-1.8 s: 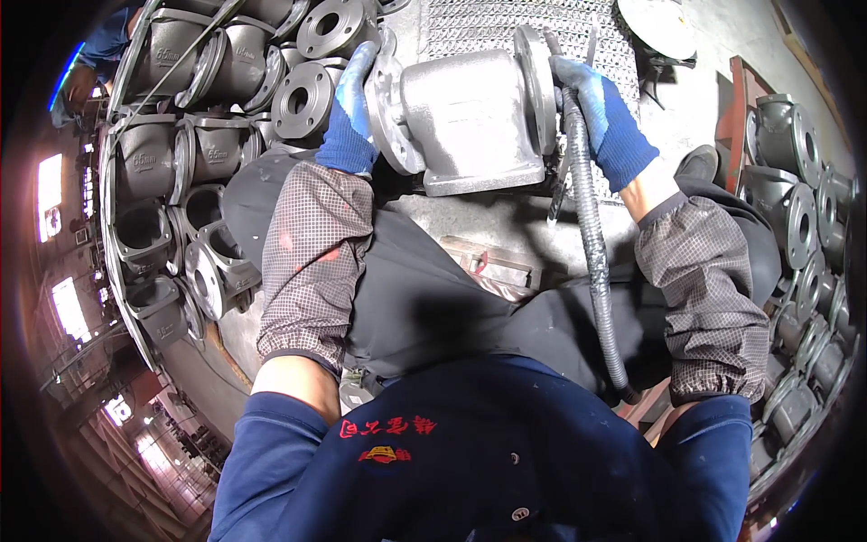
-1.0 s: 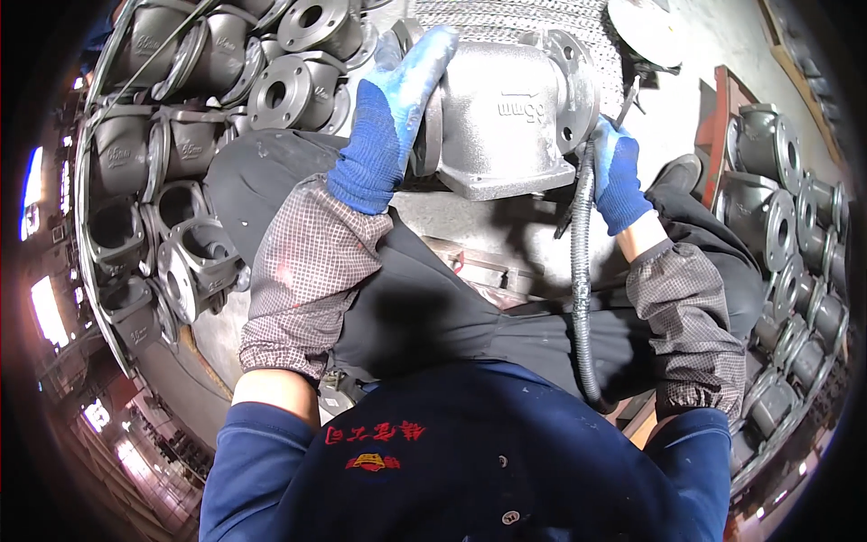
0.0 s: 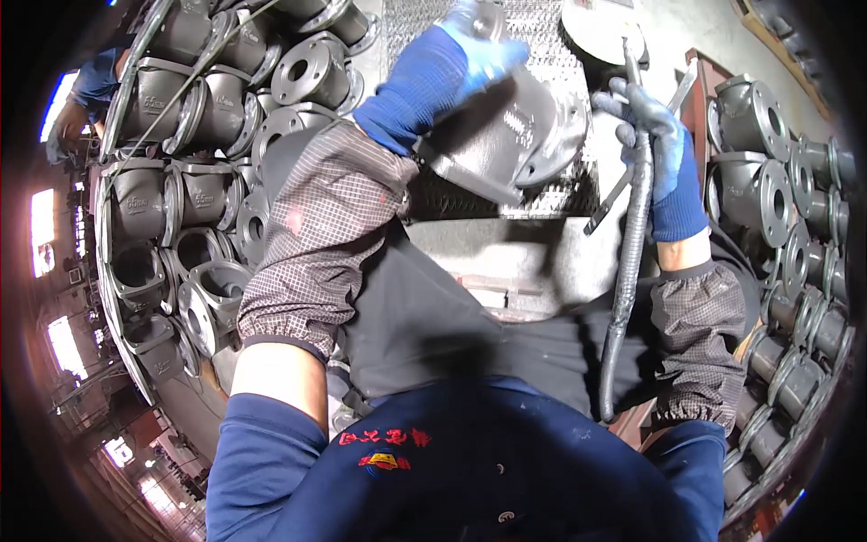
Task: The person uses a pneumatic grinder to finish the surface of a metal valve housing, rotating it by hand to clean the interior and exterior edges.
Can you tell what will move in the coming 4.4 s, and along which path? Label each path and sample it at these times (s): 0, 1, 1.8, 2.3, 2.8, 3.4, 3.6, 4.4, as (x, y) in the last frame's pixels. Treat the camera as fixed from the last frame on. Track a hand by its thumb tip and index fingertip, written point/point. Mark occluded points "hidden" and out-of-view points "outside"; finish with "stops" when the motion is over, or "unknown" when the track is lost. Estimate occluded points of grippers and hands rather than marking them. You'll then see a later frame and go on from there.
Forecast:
grey cast metal valve housing: (499, 122) (468, 133) (455, 181) (465, 144) (700, 96) (814, 186) (806, 168) (812, 161)
pneumatic pencil grinder with hose: (641, 125) (564, 100) (536, 105) (524, 111) (733, 121) (816, 293) (814, 256) (655, 82)
thin metal scraper blade: (648, 142) (578, 118) (557, 98) (671, 103) (750, 122) (803, 305) (802, 266) (678, 116)
left hand: (520, 65)/(512, 18) (413, 40)/(433, 64) (392, 171)/(396, 136) (403, 184)/(416, 147) (586, 67)/(598, 49) (825, 130)/(824, 129) (815, 134)/(811, 130) (423, 81)/(406, 89)
right hand: (645, 98)/(617, 87) (554, 94)/(542, 78) (514, 100)/(507, 95) (511, 110)/(508, 121) (738, 109)/(720, 115) (825, 293)/(820, 270) (821, 263)/(816, 240) (669, 53)/(630, 53)

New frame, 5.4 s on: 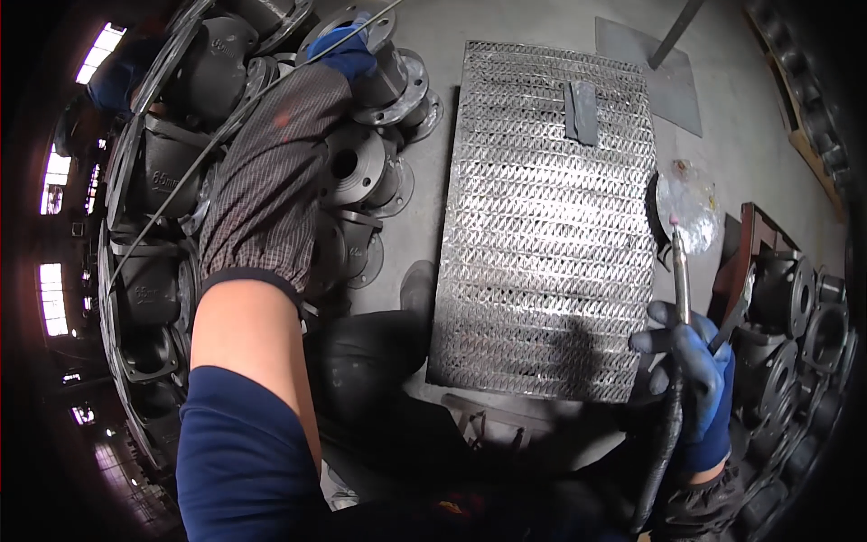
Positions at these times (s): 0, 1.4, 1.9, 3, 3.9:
grey cast metal valve housing: (368, 65) (461, 302) (483, 302) (495, 295) (561, 410)
pneumatic pencil grinder with hose: (683, 314) (639, 348) (557, 452) (526, 438) (653, 317)
thin metal scraper blade: (721, 332) (662, 359) (591, 452) (557, 432) (680, 320)
left hand: (399, 76)/(384, 63) (379, 295)/(385, 274) (417, 272)/(430, 272) (427, 267)/(430, 258) (602, 412)/(593, 359)
right hand: (696, 322)/(668, 311) (644, 345)/(625, 322) (565, 471)/(551, 433) (529, 459)/(533, 418) (650, 329)/(643, 301)

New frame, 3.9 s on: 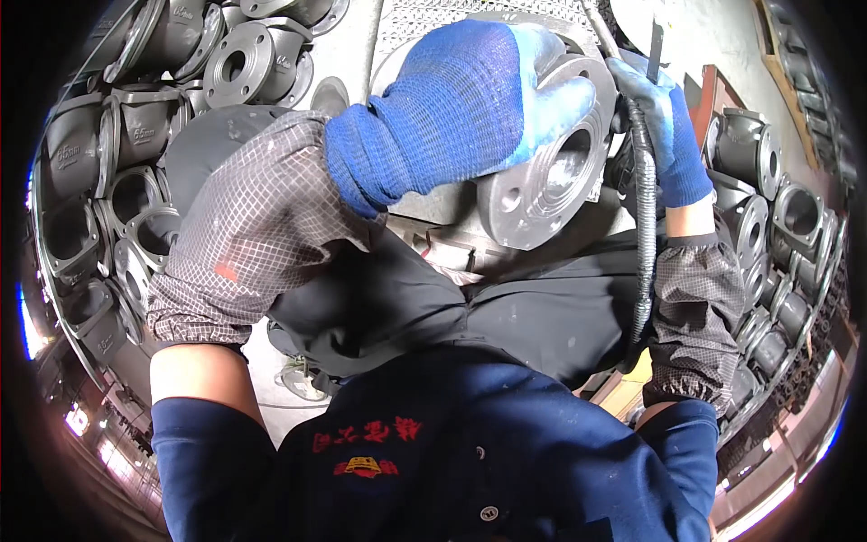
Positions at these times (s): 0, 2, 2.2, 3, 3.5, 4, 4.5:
grey cast metal valve housing: (528, 149) (416, 100) (381, 89) (325, 95) (364, 75) (427, 51) (409, 28)
pneumatic pencil grinder with hose: (620, 75) (581, 115) (537, 106) (445, 68) (491, 67) (535, 90) (518, 64)
thin metal scraper blade: (652, 81) (606, 121) (565, 105) (472, 61) (510, 69) (546, 84) (540, 63)
left hand: (588, 106)/(561, 63) (319, 117)/(319, 71) (271, 64)/(303, 61) (228, 100)/(254, 78) (240, 53)/(283, 42) (387, 21)/outside outside
right hand: (618, 84)/(606, 60) (581, 121)/(564, 91) (528, 94)/(514, 98) (435, 41)/(429, 60) (485, 55)/(470, 42) (528, 65)/(517, 56) (518, 31)/(503, 51)

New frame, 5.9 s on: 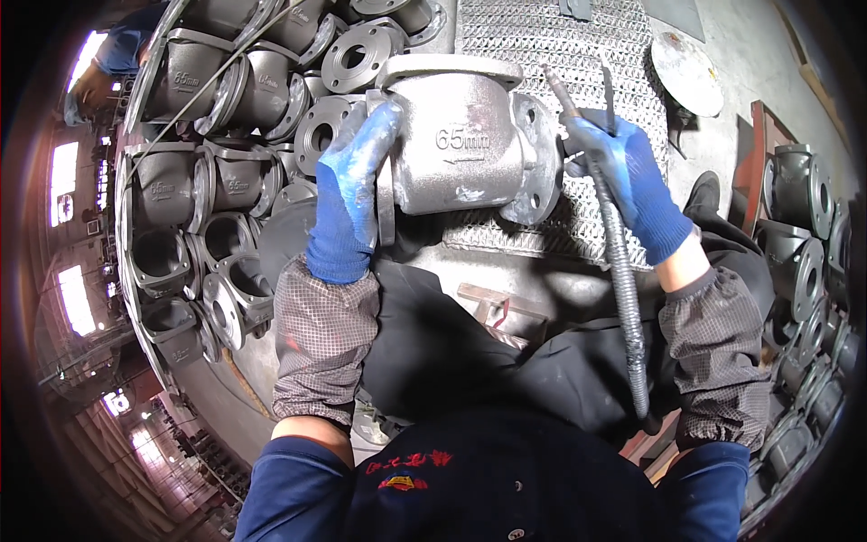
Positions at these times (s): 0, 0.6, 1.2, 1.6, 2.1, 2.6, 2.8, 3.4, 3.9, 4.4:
grey cast metal valve housing: (461, 142) (472, 139) (473, 146) (466, 162) (465, 161) (465, 155) (480, 156) (481, 151) (462, 141) (455, 142)
pneumatic pencil grinder with hose: (580, 129) (600, 99) (612, 159) (561, 177) (559, 168) (485, 198) (353, 182) (368, 187) (346, 190) (334, 192)
thin metal scraper blade: (611, 135) (647, 85) (649, 144) (596, 182) (591, 180) (551, 213) (366, 221) (687, 228) (724, 162) (719, 152)
left hand: (399, 136)/(408, 111) (413, 121)/(399, 93) (417, 114)/(423, 99) (414, 159)/(363, 125) (427, 161)/(382, 117) (398, 178)/(371, 122) (379, 165)/(392, 124) (389, 199)/(397, 157) (372, 171)/(391, 152) (355, 184)/(366, 151)
right hand: (576, 120)/(566, 124) (625, 106)/(592, 85) (618, 157)/(607, 145) (558, 178)/(553, 181) (548, 163)/(544, 176) (482, 210)/(481, 166) (384, 232)/(382, 178) (672, 216)/(669, 197) (720, 155)/(722, 145) (718, 151)/(712, 137)

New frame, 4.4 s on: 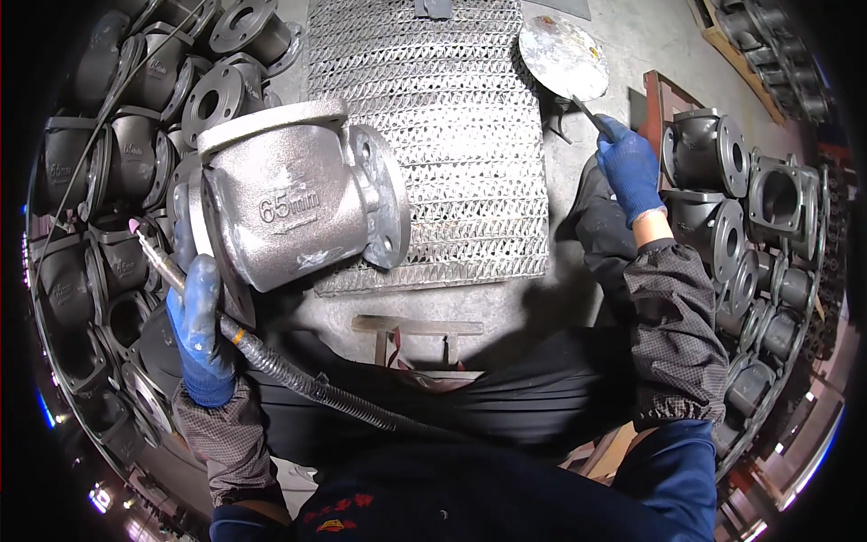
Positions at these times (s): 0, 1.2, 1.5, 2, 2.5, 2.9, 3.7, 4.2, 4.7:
grey cast metal valve housing: (291, 201) (281, 203) (281, 204) (277, 210) (292, 204) (310, 198) stops
pneumatic pencil grinder with hose: (187, 287) (193, 272) (193, 272) (190, 276) (197, 269) stops
thin metal scraper blade: (607, 133) (491, 112) (472, 97) (479, 41) (494, 42) (523, 98) (509, 72) stops
left hand: (202, 275)/(208, 234) (227, 267)/(240, 211) (205, 259)/(236, 232) (214, 254)/(257, 247) (227, 254)/(263, 239) (247, 250)/(226, 205) (232, 253)/(230, 205) (229, 274)/(230, 234) (232, 276)/(233, 234)
right hand: (605, 132)/(597, 118) (442, 123)/(419, 115) (419, 115)/(404, 113) (401, 128)/(393, 127) (411, 136)/(406, 133) (411, 134)/(409, 129) (415, 138)/(413, 128) (410, 137)/(414, 126) (408, 134)/(415, 124)

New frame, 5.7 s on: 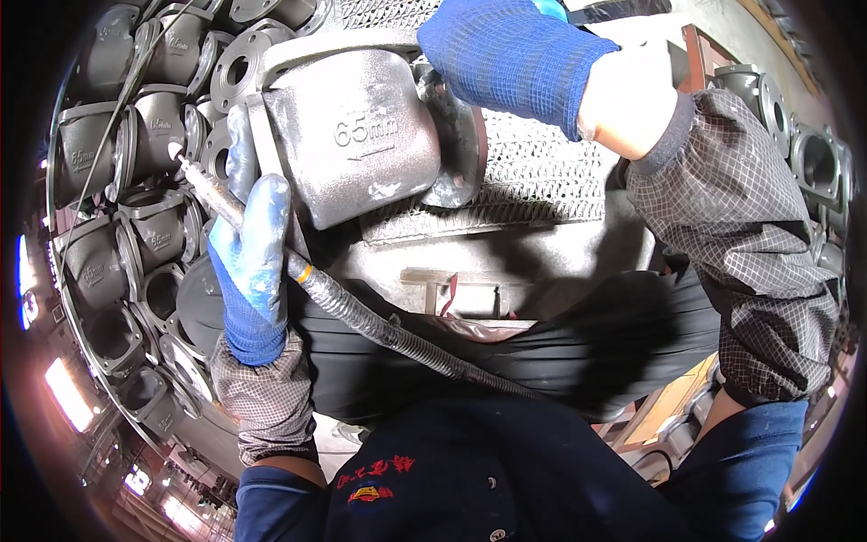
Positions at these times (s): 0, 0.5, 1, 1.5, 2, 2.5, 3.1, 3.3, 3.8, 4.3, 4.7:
grey cast metal valve housing: (359, 133) (360, 132) (360, 131) (357, 132) (352, 135) (368, 124) (353, 134) (354, 138) (345, 129) (330, 149) (319, 150)
pneumatic pencil grinder with hose: (236, 217) (237, 214) (235, 214) (235, 214) (235, 213) (259, 193) (269, 199) (261, 209) (549, 101) (506, 128) (450, 145)
thin metal scraper blade: (558, 22) (558, 24) (558, 23) (559, 30) (607, 63) (457, 43) (376, 263) (306, 251) (615, 122) (569, 137) (516, 132)
left hand: (275, 221)/(272, 182) (271, 205)/(269, 162) (275, 205)/(274, 159) (278, 223)/(275, 179) (271, 200)/(285, 185) (296, 176)/(267, 138) (298, 178)/(270, 131) (285, 186)/(265, 128) (307, 184)/(245, 120) (294, 221)/(240, 162) (286, 229)/(240, 180)
right hand: (454, 61)/(466, 57) (453, 58)/(463, 53) (457, 60)/(467, 55) (459, 68)/(469, 58) (553, 34)/(540, 22) (419, 58)/(475, 33) (335, 259)/(328, 212) (290, 265)/(305, 199) (564, 97)/(525, 80) (514, 136)/(489, 123) (444, 170)/(431, 139)

